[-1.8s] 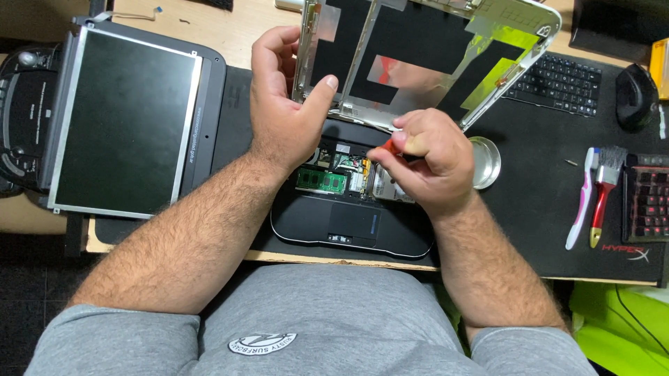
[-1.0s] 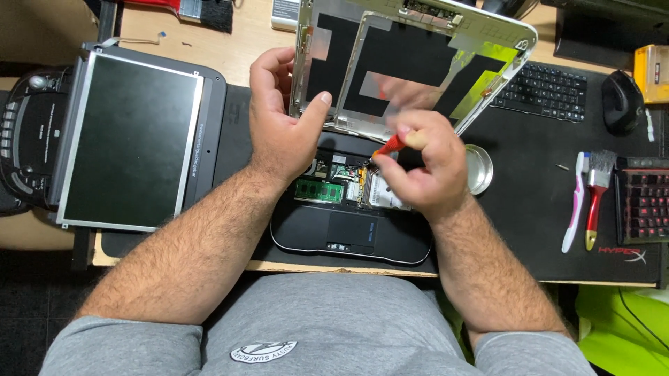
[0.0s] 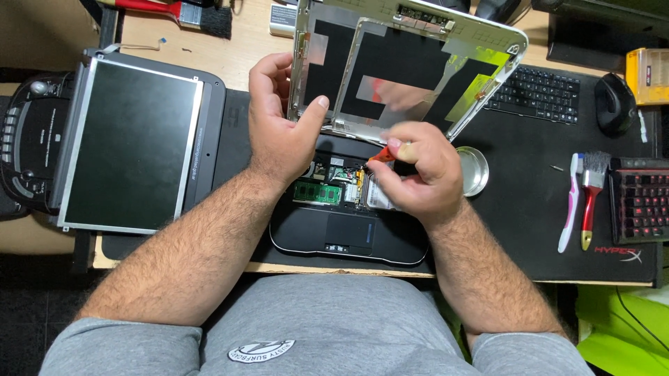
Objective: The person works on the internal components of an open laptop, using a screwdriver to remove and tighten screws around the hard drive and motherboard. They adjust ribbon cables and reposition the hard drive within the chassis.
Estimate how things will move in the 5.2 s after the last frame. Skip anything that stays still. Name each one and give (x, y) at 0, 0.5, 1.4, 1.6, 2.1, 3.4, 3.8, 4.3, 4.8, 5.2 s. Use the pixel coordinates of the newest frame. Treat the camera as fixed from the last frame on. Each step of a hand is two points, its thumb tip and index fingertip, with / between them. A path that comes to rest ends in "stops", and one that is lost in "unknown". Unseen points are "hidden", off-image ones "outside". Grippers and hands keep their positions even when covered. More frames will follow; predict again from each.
red and orange screwdriver: (384, 155) (385, 157) (379, 155) (384, 155) (555, 123) (496, 143) (494, 144) (492, 143) (509, 142) (514, 142)
left hand: (321, 102)/(293, 60) (321, 102)/(293, 61) (320, 103)/(292, 61) (321, 102)/(293, 61) (324, 111)/(293, 65) (355, 160)/(362, 163) stops
right hand: (370, 159)/(393, 151) (368, 164)/(393, 160) (368, 159)/(384, 160) (374, 160)/(391, 155) (575, 118)/(608, 106) (498, 131)/(509, 125) (494, 132)/(503, 125) (493, 132)/(500, 125) (517, 128)/(528, 120) (522, 129)/(532, 121)

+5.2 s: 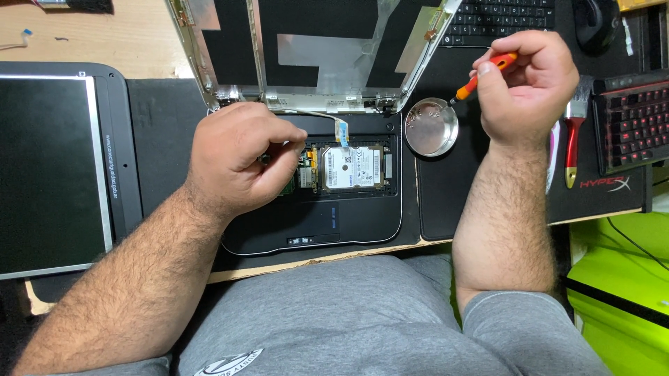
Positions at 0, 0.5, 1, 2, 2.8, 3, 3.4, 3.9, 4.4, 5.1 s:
red and orange screwdriver: (479, 76) (460, 88) (391, 123) (386, 127) (367, 156) (367, 158) (370, 167) (338, 186) (324, 188) (321, 188)
left hand: (293, 136)/(300, 140) (323, 164)/(329, 153) (337, 170)/(339, 146) (323, 157)/(325, 156) (325, 167)/(328, 165) (325, 167)/(328, 168) (324, 177)/(325, 178) (244, 96)/(253, 107) (235, 81)/(237, 82) (226, 78)/(222, 76)
right hand: (486, 58)/(497, 46) (490, 63)/(501, 49) (415, 114)/(429, 90) (411, 124)/(429, 99) (384, 177)/(400, 136) (384, 172)/(402, 140) (384, 178)/(402, 155) (344, 191)/(341, 180) (327, 191)/(324, 183) (329, 187)/(319, 178)

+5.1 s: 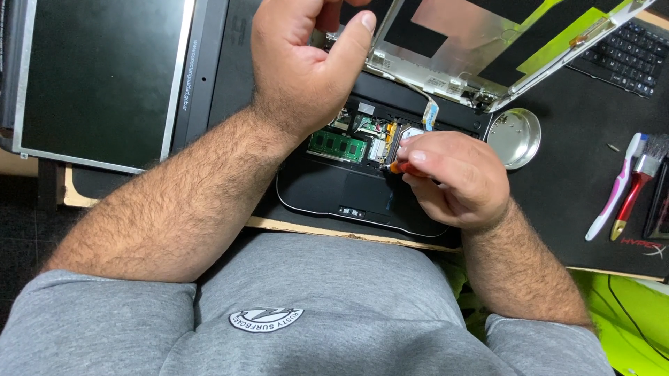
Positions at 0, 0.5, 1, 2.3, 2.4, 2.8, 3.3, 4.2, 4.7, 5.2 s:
left hand: (365, 13)/(361, 10) (368, 18)/outside (404, 76)/(398, 87) (411, 181)/(413, 170) (409, 186)/(417, 160) (400, 172)/(398, 171) (394, 174)/(399, 172) (396, 178)/(398, 172) (397, 183)/(402, 169) (405, 179)/(408, 162)
right hand: (409, 168)/(412, 156) (390, 175)/(408, 170) (405, 207)/(411, 175) (414, 189)/(416, 172) (402, 187)/(420, 172) (405, 181)/(415, 171) (398, 188)/(422, 178) (402, 180)/(431, 177) (404, 172)/(426, 176) (402, 179)/(420, 178)

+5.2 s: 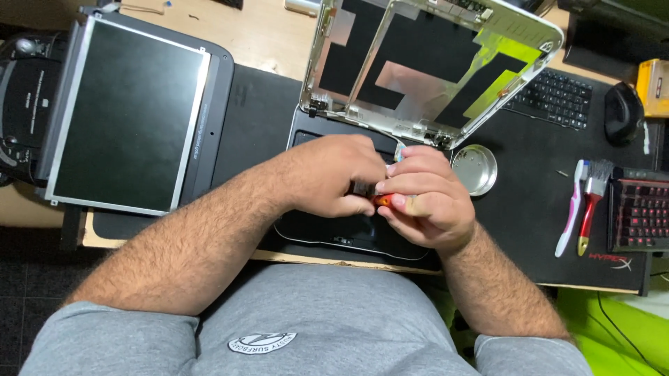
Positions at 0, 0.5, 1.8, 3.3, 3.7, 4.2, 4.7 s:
red and orange screwdriver: (384, 200) (381, 196) (378, 202) (508, 145) (512, 148) (519, 150) (509, 156)
left hand: (378, 210)/(379, 195) (330, 81)/(310, 38) (339, 90)/(321, 61) (364, 155)/(369, 160) (362, 158)/(369, 162) (363, 162)/(370, 165) (389, 189)/(397, 174)
right hand: (373, 209)/(387, 206) (377, 202)/(392, 205) (370, 210)/(385, 202) (502, 142)/(521, 129) (507, 140)/(530, 128) (521, 141)/(545, 128) (527, 150)/(561, 135)

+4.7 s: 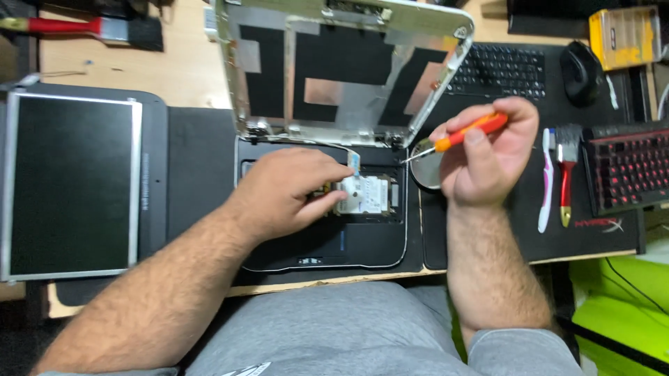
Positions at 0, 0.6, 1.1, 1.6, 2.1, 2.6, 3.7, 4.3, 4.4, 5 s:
red and orange screwdriver: (458, 137) (402, 155) (397, 157) (395, 170) (392, 178) (385, 185) (387, 185) (384, 185) (384, 184) (425, 179)
left hand: (345, 193)/(351, 176) (343, 177)/(346, 161) (342, 172)/(346, 169) (342, 173)/(342, 174) (341, 175)/(342, 175) (346, 183)/(345, 182) (343, 182)/(345, 181) (343, 184)/(346, 183) (345, 188)/(347, 180) (344, 198)/(342, 182)
right hand: (473, 128)/(502, 107) (423, 150)/(448, 132) (414, 153)/(441, 135) (404, 173)/(442, 157) (398, 186)/(438, 172) (392, 202)/(429, 181) (399, 200)/(431, 179) (392, 195)/(424, 177) (392, 194)/(424, 175) (425, 182)/(449, 167)

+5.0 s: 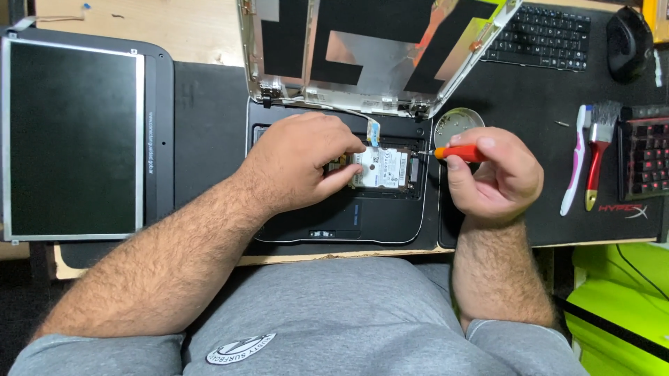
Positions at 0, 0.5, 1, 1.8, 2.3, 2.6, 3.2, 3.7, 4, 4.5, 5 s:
red and orange screwdriver: (452, 153) (442, 150) (440, 150) (444, 146) (440, 148) (445, 150) (443, 150) (443, 145) (448, 144) (442, 142) (449, 145)
right hand: (451, 156)/(483, 140) (438, 149)/(460, 134) (434, 155)/(452, 138) (442, 159)/(457, 143) (444, 149)/(452, 137) (437, 160)/(461, 146) (441, 152)/(461, 149) (441, 148)/(468, 150) (444, 144)/(473, 144) (430, 145)/(454, 140) (432, 146)/(465, 142)

